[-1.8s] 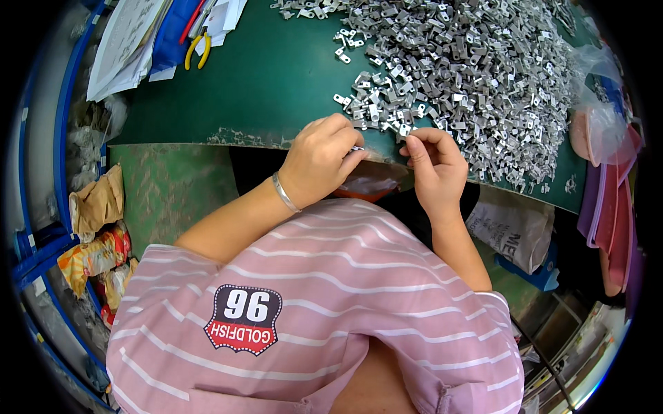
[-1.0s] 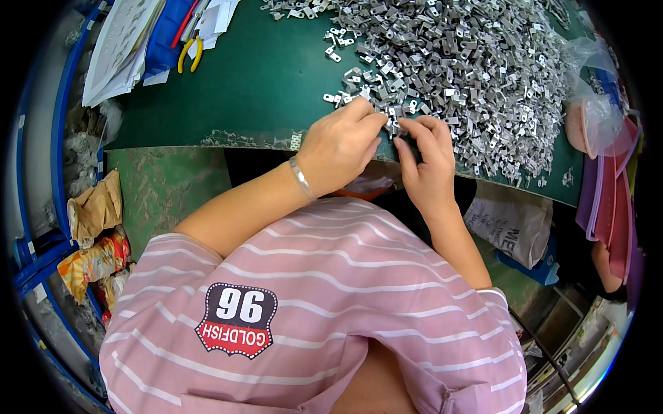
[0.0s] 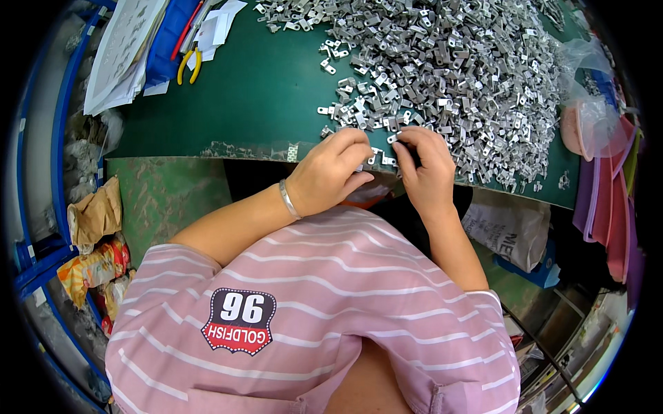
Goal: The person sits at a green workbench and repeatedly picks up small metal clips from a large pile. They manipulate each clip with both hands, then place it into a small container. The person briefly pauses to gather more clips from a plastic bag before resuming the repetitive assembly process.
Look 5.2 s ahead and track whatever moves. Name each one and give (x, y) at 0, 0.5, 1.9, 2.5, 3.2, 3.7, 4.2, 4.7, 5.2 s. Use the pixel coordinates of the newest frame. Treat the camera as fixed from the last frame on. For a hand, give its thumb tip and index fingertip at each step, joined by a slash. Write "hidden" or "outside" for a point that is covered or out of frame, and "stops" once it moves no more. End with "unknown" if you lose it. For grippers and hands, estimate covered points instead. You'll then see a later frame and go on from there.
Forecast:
small metal clip: (394, 138) (397, 163) hidden hidden hidden hidden hidden hidden hidden
small metal clip: hidden hidden hidden hidden (370, 143) (369, 150) (356, 165) hidden hidden
left hand: (367, 178)/(372, 154) (364, 180)/(378, 148) (355, 179)/(355, 168) (315, 140)/(313, 130) (355, 187)/(355, 178) (360, 137)/(366, 126) (333, 154)/(335, 145) (326, 143)/(334, 132) (336, 133)/(343, 123)
right hand: (399, 144)/(403, 138) (400, 176)/(399, 164) (381, 152)/(383, 141) (360, 165)/(363, 152) (377, 151)/(381, 144) (373, 156)/(375, 143) (364, 146)/(365, 139) (364, 147)/(357, 134) (384, 135)/(384, 124)

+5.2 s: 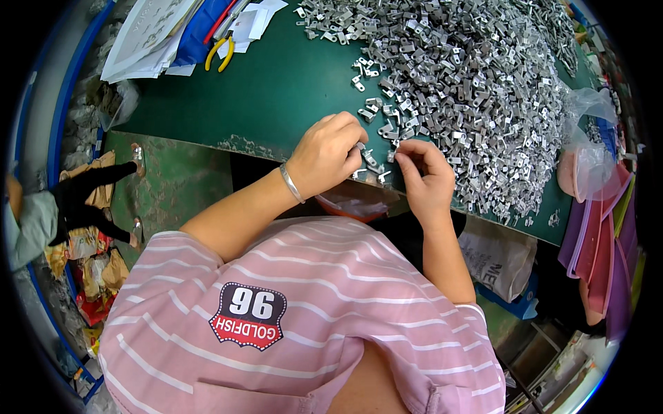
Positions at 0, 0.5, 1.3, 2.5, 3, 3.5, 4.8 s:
left hand: (353, 148)/(362, 139) (356, 192)/(366, 173) (358, 117)/(370, 106) (374, 155)/(381, 141) (362, 200)/(366, 195) (355, 91)/(362, 76) (365, 168)/(372, 143)
right hand: (398, 156)/(399, 146) (370, 199)/(372, 180) (400, 142)/(393, 120) (390, 163)/(390, 154) (391, 152)/(390, 139) (377, 125)/(374, 110) (386, 170)/(386, 149)

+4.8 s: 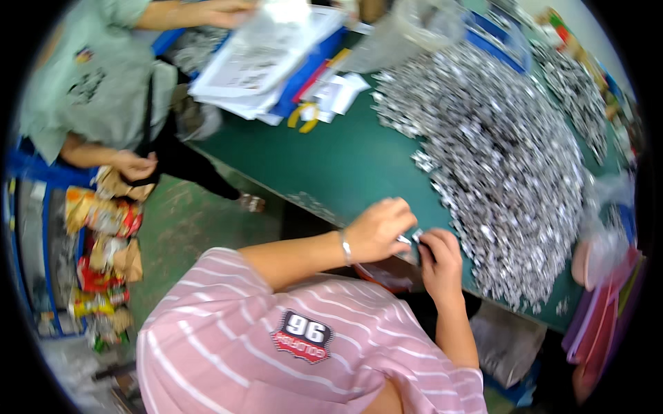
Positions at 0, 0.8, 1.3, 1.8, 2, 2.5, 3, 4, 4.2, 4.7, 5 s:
clear plastic bag: (282, 14) (282, 14) (282, 14) (282, 14) (282, 14) (282, 14) (248, 41) (412, 165) (416, 156) (452, 169) (470, 186)
bunch of tiny metal parts: hidden hidden hidden hidden hidden hidden hidden (390, 193) (397, 197) (413, 207) (422, 213)
left hand: (404, 245)/(414, 226) (400, 289)/(381, 267) unknown
right hand: (421, 250)/(425, 232) (425, 214)/(426, 198) (420, 185)/(422, 167) stops

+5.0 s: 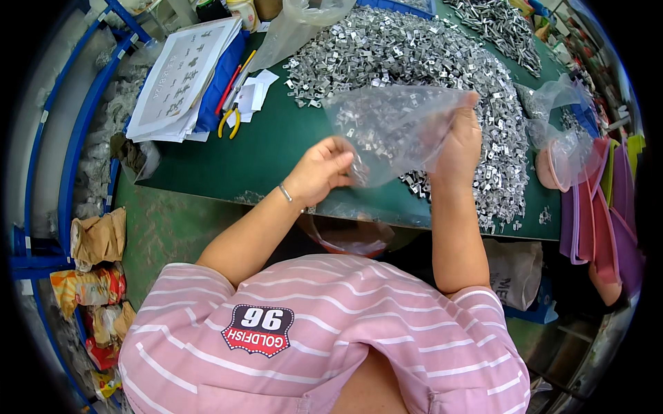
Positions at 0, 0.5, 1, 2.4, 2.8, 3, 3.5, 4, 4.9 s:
clear plastic bag: (394, 130) (368, 112) (353, 80) (297, 125) (297, 126) (298, 126) (313, 119) (309, 87) (393, 153)
bunch of tiny metal parts: (358, 171) (311, 108) (382, 167) hidden hidden hidden hidden hidden hidden
left hand: (346, 151)/(350, 147) (308, 108)/(314, 83) (305, 32)/(303, 25) (291, 143)/(290, 138) (293, 146)/(289, 139) (294, 149)/(288, 141) (310, 142)/(303, 132) (282, 112)/(289, 107) (334, 165)/(337, 163)
right hand: (462, 95)/(444, 110) (415, 136)/(394, 126) (393, 140)/(374, 135) (559, 106)/(560, 114) (581, 83)/(577, 81) (569, 92)/(564, 91) (568, 55)/(561, 50) (341, 110)/(341, 118) (460, 133)/(452, 135)

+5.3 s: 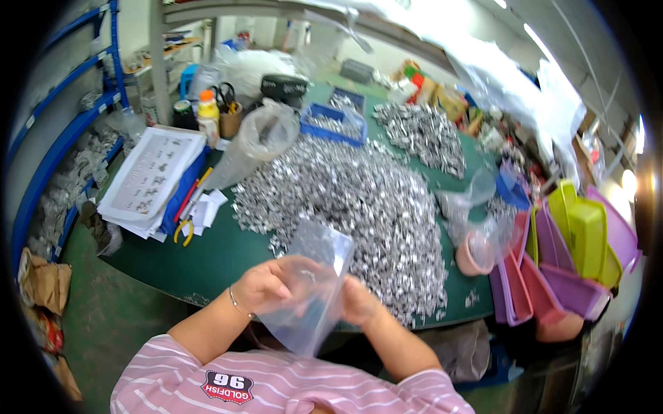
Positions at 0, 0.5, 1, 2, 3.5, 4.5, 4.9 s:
clear plastic bag: (309, 290) (343, 200) outside hidden hidden hidden hidden
left hand: (283, 290)/(318, 266) (248, 252)/(257, 235) (253, 286)/(253, 277) (276, 260)/(285, 246) (285, 305)/(286, 298) (283, 316)/(284, 297) (286, 323)/(286, 312)
right hand: (342, 281)/(313, 270) (413, 167)/(408, 169) (512, 7)/(513, 8) (292, 278)/(282, 260) (310, 321)/(311, 316) (306, 317)/(300, 312) (315, 305)/(314, 291)

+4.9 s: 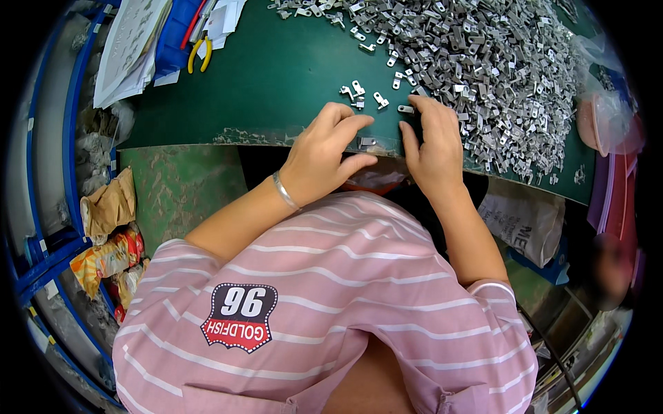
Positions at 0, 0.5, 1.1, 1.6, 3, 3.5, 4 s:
small metal clip: (406, 109) (377, 97) hidden hidden hidden hidden hidden
small metal clip: (380, 100) (362, 103) (362, 160) hidden hidden hidden hidden
handful of metal clips: hidden hidden hidden hidden outside outside (344, 58)
left hand: (366, 151)/(367, 133) (364, 111)/(366, 99) (347, 166)/(353, 158) (347, 157)/(350, 150) outside outside (370, 90)/(331, 20)
right hand: (410, 123)/(411, 102) (382, 118)/(380, 107) (381, 169)/(378, 162) (368, 165)/(364, 158) outside outside (334, 57)/(337, 12)

